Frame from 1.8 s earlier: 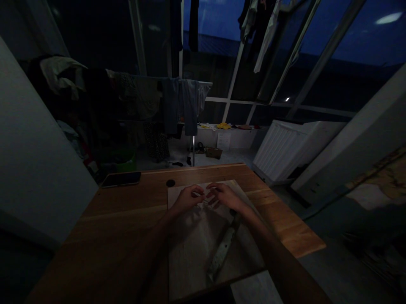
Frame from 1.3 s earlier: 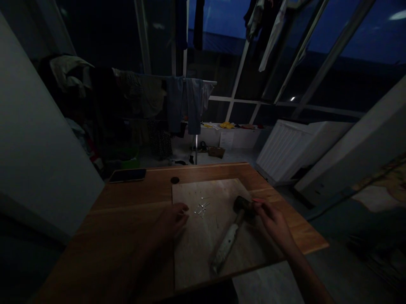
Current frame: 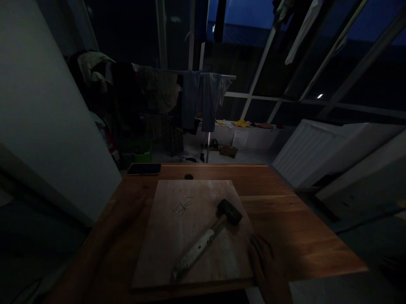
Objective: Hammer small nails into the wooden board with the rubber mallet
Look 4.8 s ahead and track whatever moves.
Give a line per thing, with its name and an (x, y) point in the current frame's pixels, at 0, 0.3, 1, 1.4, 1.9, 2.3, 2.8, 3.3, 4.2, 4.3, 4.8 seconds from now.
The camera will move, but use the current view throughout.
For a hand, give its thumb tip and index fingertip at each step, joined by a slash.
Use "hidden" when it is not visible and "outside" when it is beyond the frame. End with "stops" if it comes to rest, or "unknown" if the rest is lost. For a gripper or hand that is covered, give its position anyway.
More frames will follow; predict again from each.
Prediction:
rubber mallet with pale handle: (209, 236) (209, 236) (209, 236) (209, 236) (209, 236) (209, 236) (209, 236) (219, 246) (258, 230) (255, 231) (255, 234)
bunch of small nails: (184, 207) (184, 207) (184, 207) (184, 207) (184, 207) (184, 207) (188, 211) (198, 216) (219, 226) stops
left hand: (146, 194)/(150, 190) (143, 177)/(146, 165) (144, 176)/(150, 163) stops
right hand: (254, 251)/(250, 239) (255, 258)/(249, 247) (256, 255)/(250, 245) (252, 248)/(247, 236) (250, 247)/(248, 234) (252, 247)/(248, 234) (258, 251)/(256, 235) (223, 236)/(219, 227) (250, 229)/(251, 213) (248, 230)/(246, 213) (241, 231)/(243, 213)

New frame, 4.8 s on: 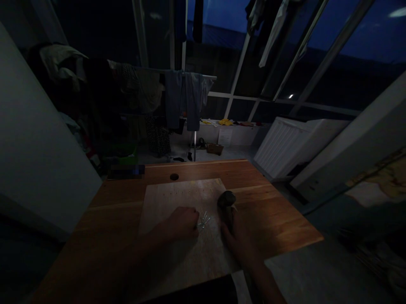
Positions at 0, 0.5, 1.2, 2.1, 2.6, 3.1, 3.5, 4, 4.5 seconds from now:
rubber mallet with pale handle: (233, 223) (232, 222) (234, 223) (239, 230) (232, 211) (229, 212) (229, 212) (235, 230) (235, 232)
small silver nail: hidden (201, 200) (211, 185) (212, 188) stops
left hand: (194, 230)/(194, 228) (198, 205)/(203, 201) (210, 191)/(211, 192) (210, 189)/(213, 185) (210, 189)/(213, 185) (210, 190)/(212, 186) (210, 191)/(212, 188) (212, 191)/(212, 184) (203, 213)/(206, 217)
right hand: (224, 222)/(226, 205) (224, 222)/(226, 204) (224, 225)/(225, 205) (226, 215)/(223, 207) (221, 190)/(218, 188) (217, 192)/(213, 187) (217, 193)/(214, 189) (226, 205)/(222, 200) (225, 206)/(221, 201)

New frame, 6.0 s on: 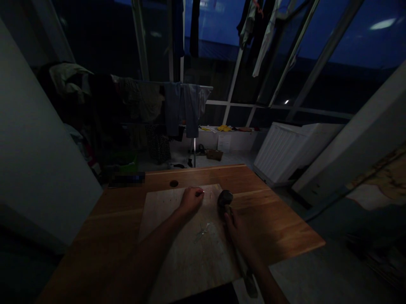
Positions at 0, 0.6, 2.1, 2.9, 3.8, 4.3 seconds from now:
rubber mallet with pale handle: (235, 237) (232, 228) (235, 242) (235, 242) (219, 222) (219, 223)
right hand: (225, 212)/(221, 208) (220, 206)/(217, 201) (224, 216)/(220, 212) (224, 217)/(220, 212) (206, 201)/(203, 196) (204, 202)/(202, 197)

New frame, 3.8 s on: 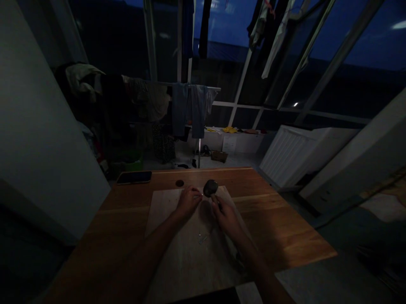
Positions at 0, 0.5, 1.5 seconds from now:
rubber mallet with pale handle: (225, 224) (224, 225) (239, 244)
left hand: (201, 197)/(203, 197) (201, 197)/(203, 197) (211, 229)/(211, 233)
right hand: (212, 202)/(209, 197) (210, 203)/(207, 198) (229, 219)/(224, 214)

